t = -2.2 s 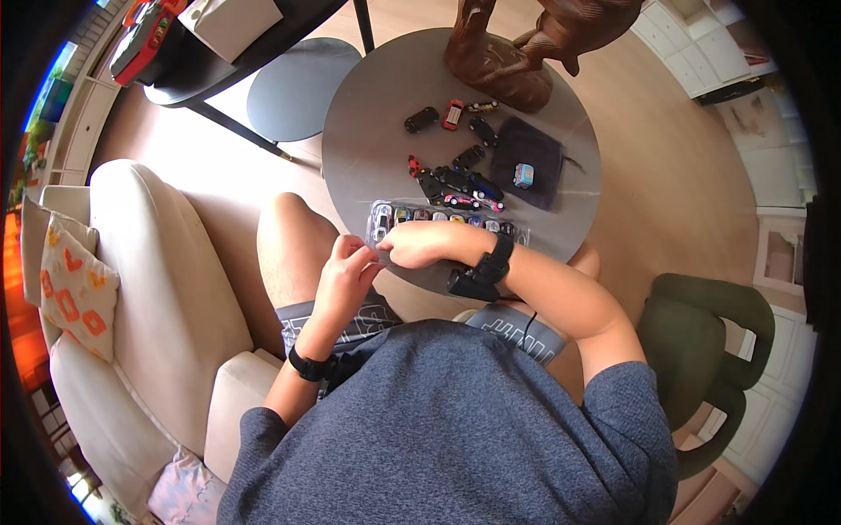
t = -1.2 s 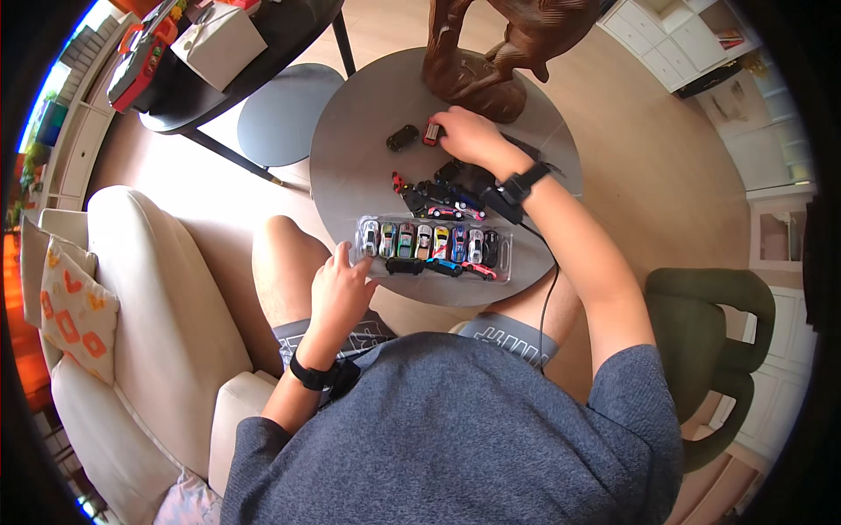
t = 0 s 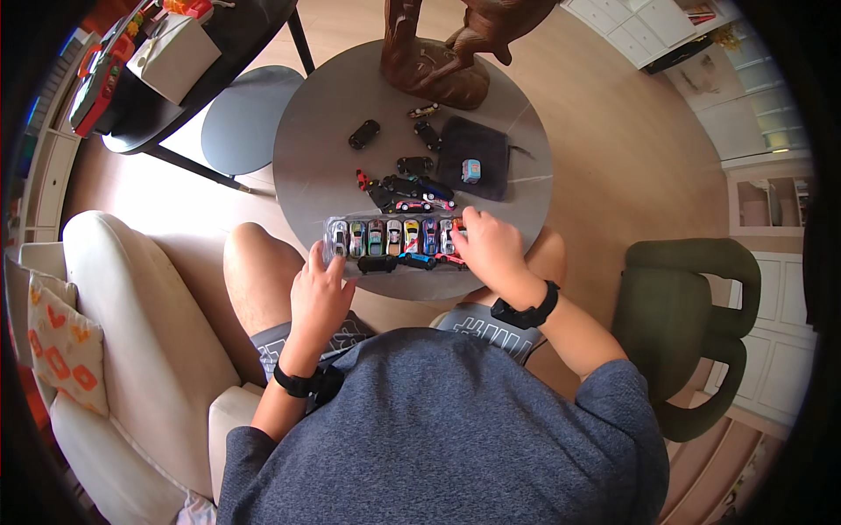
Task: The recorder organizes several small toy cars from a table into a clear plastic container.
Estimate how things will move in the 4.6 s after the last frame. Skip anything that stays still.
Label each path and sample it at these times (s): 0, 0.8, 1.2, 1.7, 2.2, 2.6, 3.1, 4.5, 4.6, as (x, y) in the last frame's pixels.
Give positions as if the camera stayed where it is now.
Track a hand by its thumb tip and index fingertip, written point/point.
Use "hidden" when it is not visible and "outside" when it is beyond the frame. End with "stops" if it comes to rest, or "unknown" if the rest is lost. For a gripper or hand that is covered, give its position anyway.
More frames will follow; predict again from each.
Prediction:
bright blue toy car with dark roof: (415, 164) (415, 164) (404, 151) (412, 230) (439, 234) (442, 232) stops
olive green toy car: (364, 134) (364, 134) (364, 134) (364, 134) (364, 134) (364, 134) (364, 134) (368, 163) (373, 181)
left hand: (352, 282)/(339, 263) (349, 289)/(339, 261) (346, 273)/(339, 251) (411, 236)/(409, 211) (441, 249)/(442, 218) (438, 248)/(433, 219) (440, 254)/(436, 227) (352, 167)/(368, 169) (358, 185)/(370, 186)
right hand: (457, 232)/(470, 227) (436, 167)/(424, 148) (411, 163)/(397, 150) (455, 232)/(452, 214) (460, 244)/(460, 228) (464, 241)/(465, 223) (461, 250)/(460, 220) (419, 136)/(418, 125) (420, 132)/(417, 119)

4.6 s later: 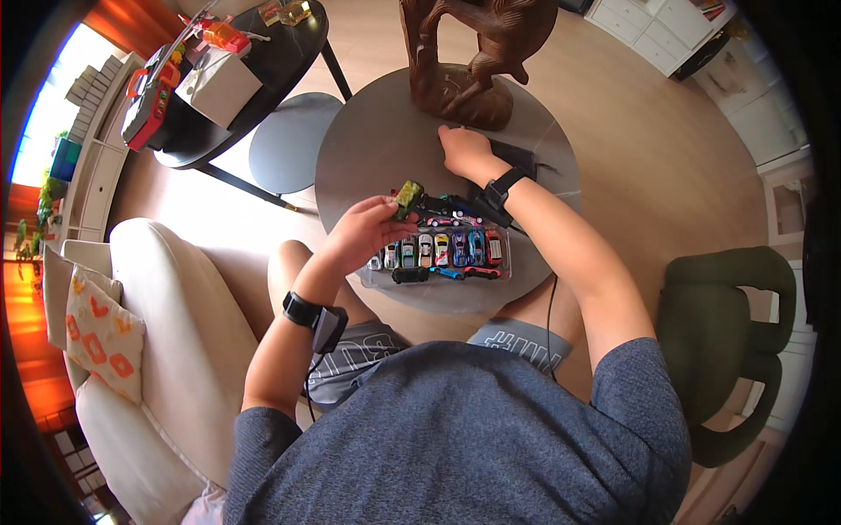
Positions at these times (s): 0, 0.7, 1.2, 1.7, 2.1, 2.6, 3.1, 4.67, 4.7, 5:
olive green toy car: (406, 199) (425, 245) (439, 247) (438, 246) (440, 246) (442, 247) (442, 247) hidden hidden hidden
blue toy car with white roof: hidden (460, 235) (458, 254) stops
gold toy car: (452, 133) (452, 133) (452, 133) (452, 133) (452, 133) (446, 136) (473, 158) (421, 247) (421, 247) hidden
yellow toy car: (412, 213) (412, 213) (412, 213) (412, 213) (412, 213) (413, 210) (414, 207) (392, 234) stops
left hand: (391, 203)/(403, 203) (423, 243)/(418, 230) (442, 247)/(437, 230) (437, 256)/(426, 241) (437, 265)/(434, 250) (405, 224)/(402, 211) (402, 214)/(410, 198) (393, 254)/(389, 240) (392, 254)/(387, 240) (381, 241)/(379, 228)
right hand: (453, 153)/(449, 141) (461, 222)/(456, 215) (460, 240)/(455, 235) (466, 256)/(470, 243) (470, 255)/(466, 241) (453, 136)/(448, 131) (476, 157)/(472, 142) (431, 270)/(421, 229) (432, 269)/(421, 228) (434, 267)/(417, 240)

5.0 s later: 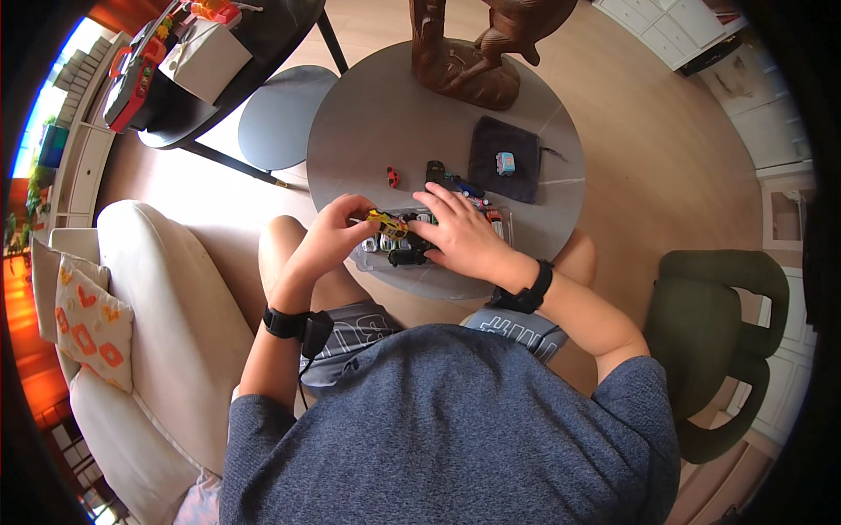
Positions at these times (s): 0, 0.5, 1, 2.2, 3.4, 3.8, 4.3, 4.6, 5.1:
yellow toy car: (388, 222) (374, 229) (385, 230) (395, 235) (406, 228) stops
navy blue toy car: (469, 189) (469, 189) (469, 189) (469, 189) (469, 189) (469, 189) (466, 174) (462, 159) (372, 211)
left hand: (376, 224)/(374, 209) (373, 222)/(372, 202) (383, 226)/(382, 207) (392, 226)/(394, 214) (411, 236)/(403, 219) (411, 236)/(406, 221) (413, 233)/(406, 220) (407, 235)/(401, 221) (380, 220)/(362, 205)
right hand: (431, 251)/(414, 223) (414, 241)/(413, 237) (415, 233)/(419, 233) (427, 248)/(428, 225) (431, 249)/(430, 225) (428, 254)/(428, 227) (463, 179)/(470, 170) (457, 171)/(462, 159) (420, 166)/(419, 164)

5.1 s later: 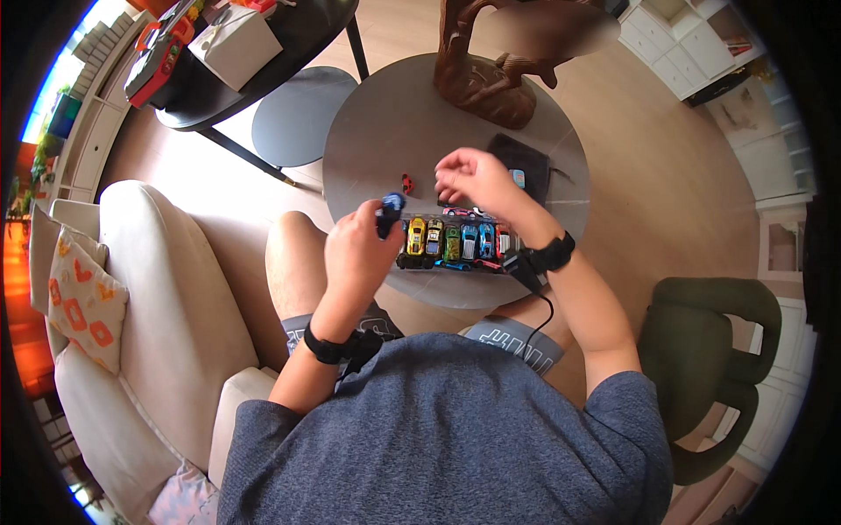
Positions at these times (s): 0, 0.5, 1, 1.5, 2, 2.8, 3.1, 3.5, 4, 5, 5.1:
navy blue toy car: (389, 214) (401, 230) (404, 232) stops
blue and black toy race car: (449, 189) (449, 189) (443, 180) (435, 202) (389, 230) (385, 236) stops
chunky light blue toy van: (518, 177) (518, 177) (518, 177) (518, 177) (518, 177) (516, 180) (515, 180) (443, 204) (415, 235) (453, 207) (498, 200)
left hand: (394, 223)/(378, 207) (405, 245)/(390, 240) (394, 231)/(389, 224) (435, 217)/(424, 193) (394, 242)/(372, 237) (381, 253)/(375, 226) (391, 268)/(390, 245) (378, 277)/(361, 230) (388, 244)/(394, 196) (390, 238)/(382, 207) (398, 242)/(390, 200)
right hand: (437, 175)/(436, 174) (446, 175)/(453, 165) (441, 189)/(449, 173) (437, 210)/(429, 186) (454, 199)/(450, 161) (472, 184)/(471, 172) (517, 178)/(525, 162) (447, 220)/(443, 198) (417, 239)/(416, 223) (459, 217)/(460, 196) (500, 209)/(499, 188)

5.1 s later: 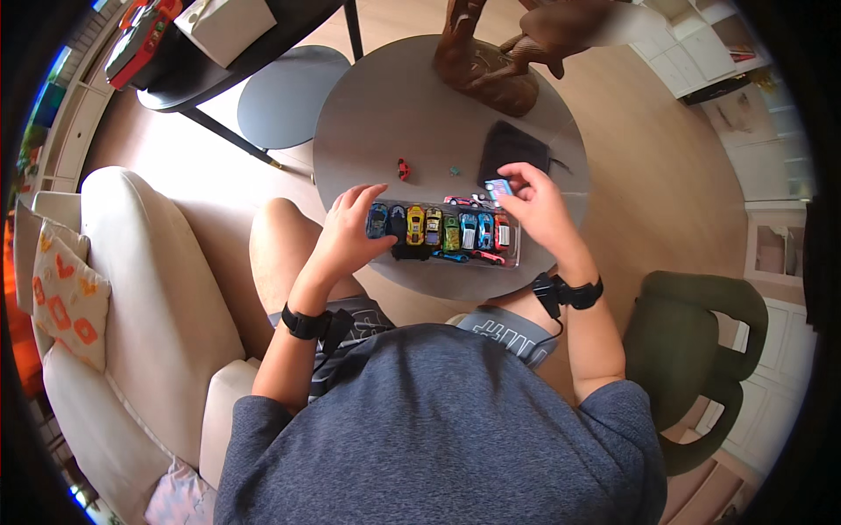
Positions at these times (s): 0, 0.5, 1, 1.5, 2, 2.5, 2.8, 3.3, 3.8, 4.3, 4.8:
chunky light blue toy van: (499, 190) (525, 176) stops
white and pink toy car: (486, 201) (486, 201) (484, 193) (505, 213) (500, 243) (482, 239) stops
pink, red and black toy car: (460, 201) (460, 201) (460, 201) (460, 201) (460, 201) (460, 201) (460, 201) (459, 184) (437, 231) (447, 229) (445, 227)
clear plastic container: (442, 234) (439, 238) (429, 250) stops
left hand: (391, 231)/(384, 187) (426, 280)/(421, 268) (407, 281)/(409, 279) (428, 283)/(433, 267) (428, 274)/(439, 255) (428, 277)/(441, 253) (427, 277)/(441, 252) (434, 277)/(446, 254) (431, 238)/(431, 217) (434, 237)/(434, 223) (443, 238)/(441, 221)
right hand: (499, 198)/(499, 177) (527, 178)/(532, 162) (485, 206)/(480, 193) (499, 229)/(492, 187) (495, 252)/(493, 231) (483, 252)/(488, 240) (475, 213)/(481, 199) (465, 193)/(463, 177) (456, 236)/(454, 228) (481, 234)/(474, 225) (523, 178)/(536, 162)

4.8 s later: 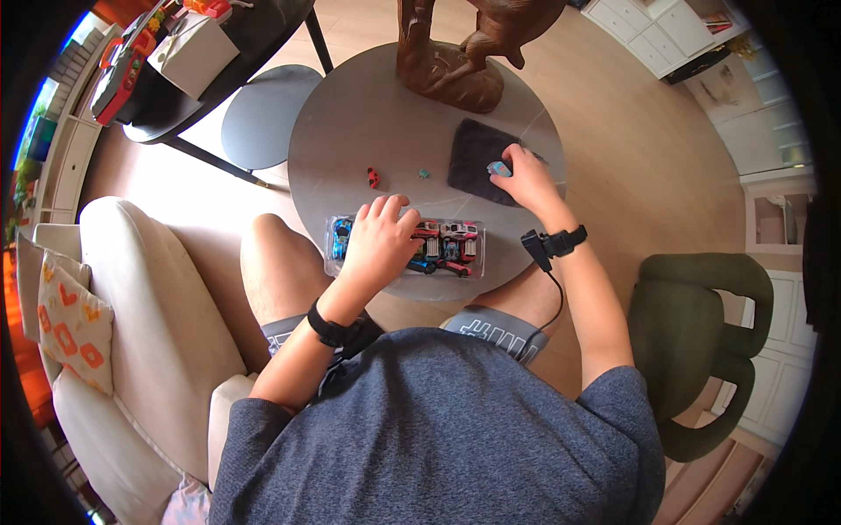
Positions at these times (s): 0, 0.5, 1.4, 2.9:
chunky light blue toy van: (499, 169) (374, 233) (364, 232) (364, 232)
tiny red toy vehicle: (373, 177) (373, 177) (375, 174) (343, 273)
left hand: (417, 240)/(413, 223) (331, 234)/(320, 221) (340, 244)/(331, 230) (327, 253)/(324, 241)
right hand: (498, 172)/(509, 155) (383, 242)/(377, 221) (379, 180)/(384, 170) (424, 168)/(425, 161)

